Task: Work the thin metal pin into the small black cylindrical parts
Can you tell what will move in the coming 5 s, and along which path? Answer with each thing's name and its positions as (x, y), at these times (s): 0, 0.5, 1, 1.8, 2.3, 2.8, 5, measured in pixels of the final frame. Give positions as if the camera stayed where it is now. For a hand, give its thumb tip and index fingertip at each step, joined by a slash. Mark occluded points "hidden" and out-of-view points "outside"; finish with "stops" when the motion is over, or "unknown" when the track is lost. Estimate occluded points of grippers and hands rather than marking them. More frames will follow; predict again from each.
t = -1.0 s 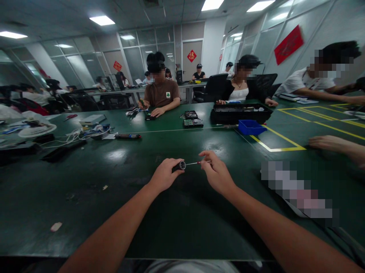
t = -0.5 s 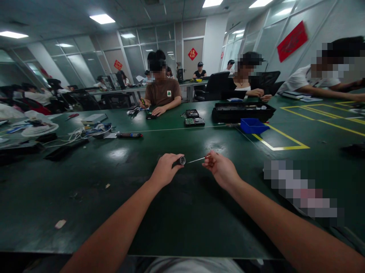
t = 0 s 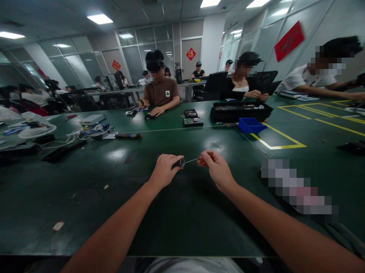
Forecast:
small black cylindrical part: (179, 163) (179, 163) (179, 165) (176, 157) (190, 166) (162, 156) (41, 189)
thin metal pin tool with red handle: (197, 159) (197, 159) (198, 160) (207, 152) (208, 151) (207, 152) (200, 158)
small round metal insert: (182, 162) (183, 163) (183, 164) (194, 167) hidden hidden hidden
left hand: (181, 167)/(184, 158) (182, 168)/(184, 159) (182, 169)/(183, 160) (186, 157)/(182, 158) (194, 170)/(194, 167) (168, 159)/(169, 156) (44, 186)/(45, 179)
right hand: (202, 152)/(201, 155) (202, 153)/(201, 156) (204, 154)/(202, 156) (215, 148)/(211, 149) (216, 147)/(212, 148) (215, 148)/(211, 149) (206, 151)/(203, 153)

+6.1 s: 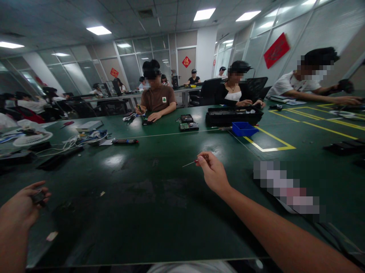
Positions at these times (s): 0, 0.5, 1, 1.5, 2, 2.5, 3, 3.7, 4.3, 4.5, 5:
small black cylindrical part: (38, 197) (36, 200) (50, 191) (140, 165) (176, 166) stops
thin metal pin tool with red handle: (194, 162) (193, 162) (193, 162) (192, 162) (194, 169) (191, 162) (193, 160) (192, 161) (191, 163) stops
left hand: (43, 194)/(43, 186) (41, 195)/(40, 188) (57, 187)/(57, 181) (141, 165)/(146, 156) (176, 172)/(179, 158) (178, 172)/(180, 163) (179, 170)/(180, 161) (177, 168)/(179, 158) (177, 168)/(179, 159) stops
right hand: (199, 157)/(197, 159) (199, 157)/(196, 159) (197, 158)/(196, 159) (197, 158)/(195, 157) (196, 158)/(196, 162) (196, 158)/(194, 158) (198, 157)/(196, 158) (198, 158)/(196, 159) (194, 158)/(197, 168) (195, 157)/(199, 172) (196, 158)/(192, 162)

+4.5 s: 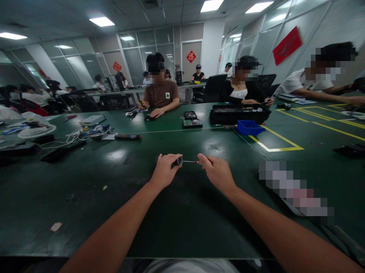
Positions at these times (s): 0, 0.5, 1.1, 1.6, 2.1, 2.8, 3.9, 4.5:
right hand: (199, 155)/(203, 170) (201, 156)/(196, 159) (202, 155)/(199, 155) (205, 152)/(204, 157) (204, 153)/(202, 156) (202, 157)/(198, 163) (206, 151)/(205, 156) (204, 152)/(203, 155)

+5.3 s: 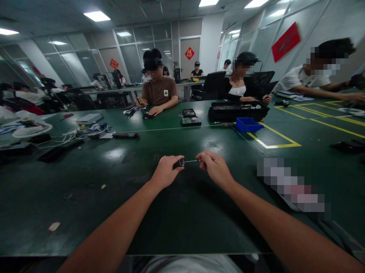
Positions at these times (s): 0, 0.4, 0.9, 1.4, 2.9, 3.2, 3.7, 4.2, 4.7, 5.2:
right hand: (202, 154)/(196, 159) (199, 155)/(198, 156) (202, 150)/(201, 153) (202, 151)/(201, 154) (199, 151)/(201, 158) (199, 154)/(197, 158) (200, 154)/(196, 157) (204, 148)/(204, 153) (202, 150)/(200, 152) (198, 152)/(199, 159)

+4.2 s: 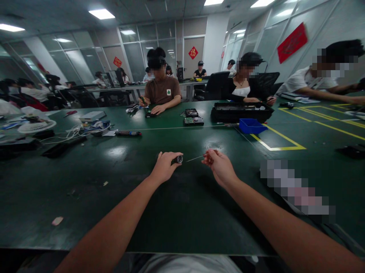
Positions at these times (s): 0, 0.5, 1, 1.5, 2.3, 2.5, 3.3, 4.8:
right hand: (207, 148)/(207, 153) (204, 150)/(203, 152) (200, 152)/(202, 158) (202, 153)/(198, 159) (206, 147)/(206, 152) (205, 149)/(204, 153) (202, 150)/(201, 155) (200, 155)/(200, 153)

